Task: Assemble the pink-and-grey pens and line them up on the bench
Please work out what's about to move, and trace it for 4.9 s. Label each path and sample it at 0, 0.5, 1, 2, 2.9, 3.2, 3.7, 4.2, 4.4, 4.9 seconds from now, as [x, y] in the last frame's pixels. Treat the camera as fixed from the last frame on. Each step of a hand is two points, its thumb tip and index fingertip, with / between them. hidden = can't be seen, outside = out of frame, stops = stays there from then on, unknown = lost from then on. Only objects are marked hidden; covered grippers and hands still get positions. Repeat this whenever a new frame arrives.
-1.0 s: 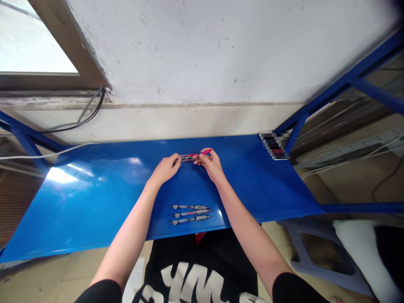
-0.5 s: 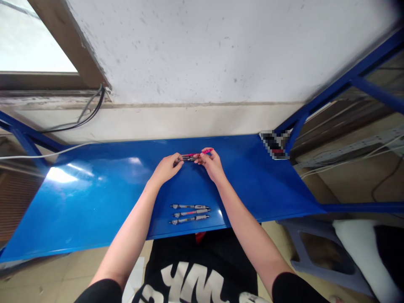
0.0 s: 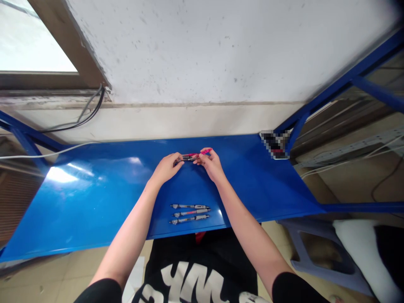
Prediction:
left hand: [182, 163]/[183, 162] [183, 161]/[183, 164] [184, 162]/[184, 164] [182, 162]/[184, 161] [183, 163]/[186, 161] [182, 163]/[183, 153] [181, 161]/[187, 157] [183, 159]/[183, 157] stops

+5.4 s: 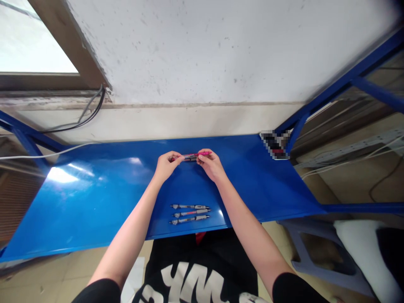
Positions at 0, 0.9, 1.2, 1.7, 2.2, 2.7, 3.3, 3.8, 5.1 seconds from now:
left hand: [184, 157]/[182, 158] [183, 158]/[181, 158] [181, 156]/[180, 157] [181, 156]/[180, 157] [181, 156]/[180, 157] [181, 156]/[180, 157] [181, 156]/[180, 156] [181, 155]/[180, 156] [167, 146]/[176, 156]
right hand: [198, 156]/[200, 152] [196, 157]/[198, 158] [199, 156]/[201, 156] [200, 154]/[202, 159] [201, 152]/[202, 161] [200, 153]/[200, 157] [199, 154]/[200, 160] [197, 156]/[197, 160] [194, 159]/[194, 156]

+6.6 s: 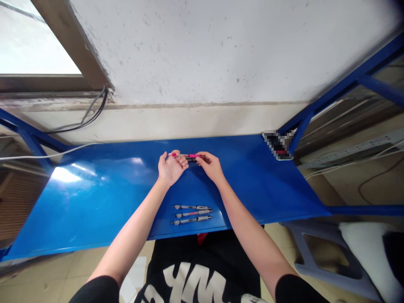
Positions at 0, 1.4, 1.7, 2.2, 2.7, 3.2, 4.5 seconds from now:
left hand: [166, 148]/[176, 156] [166, 147]/[175, 156] [172, 148]/[174, 150] [178, 163]/[176, 160] [175, 165]/[174, 164] stops
right hand: [196, 158]/[195, 156] [197, 157]/[197, 156] [201, 154]/[200, 155] [199, 158]/[199, 157] [197, 163]/[198, 164] stops

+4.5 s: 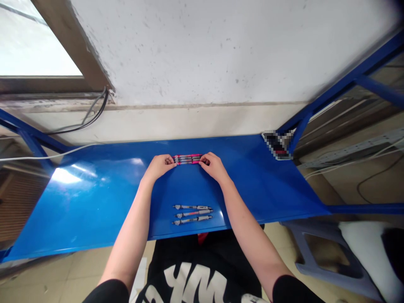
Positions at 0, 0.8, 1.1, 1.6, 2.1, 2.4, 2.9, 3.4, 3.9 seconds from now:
grey pen: [193, 207] [193, 207] [191, 203] [189, 166] stops
left hand: [177, 164]/[174, 165] [176, 164]/[173, 165] [175, 162]/[174, 164] [186, 163]/[186, 164] [186, 165]/[188, 166] [185, 165]/[185, 172] [185, 166]/[184, 167] [184, 162]/[182, 168] [184, 160]/[187, 165]
right hand: [200, 162]/[200, 163] [193, 199]/[194, 198] [192, 203]/[194, 201] [193, 168]/[194, 172] [199, 159]/[200, 163] [198, 162]/[198, 163] [196, 165]/[197, 162] [196, 165]/[197, 163] [197, 164]/[198, 159]

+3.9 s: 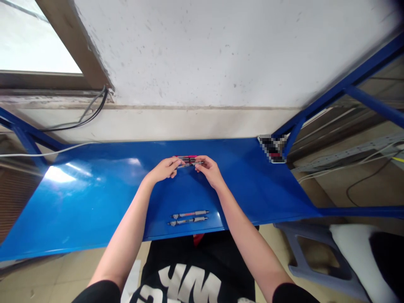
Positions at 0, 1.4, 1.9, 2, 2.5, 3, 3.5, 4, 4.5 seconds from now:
grey pen: [187, 165] [179, 173] stops
left hand: [182, 161]/[184, 166] [184, 172]/[187, 169] [186, 171]/[187, 170] [186, 171]/[187, 170] [186, 171]/[187, 169] [188, 173]/[186, 169] stops
right hand: [195, 165]/[195, 160] [210, 154]/[207, 156] [209, 154]/[207, 156] stops

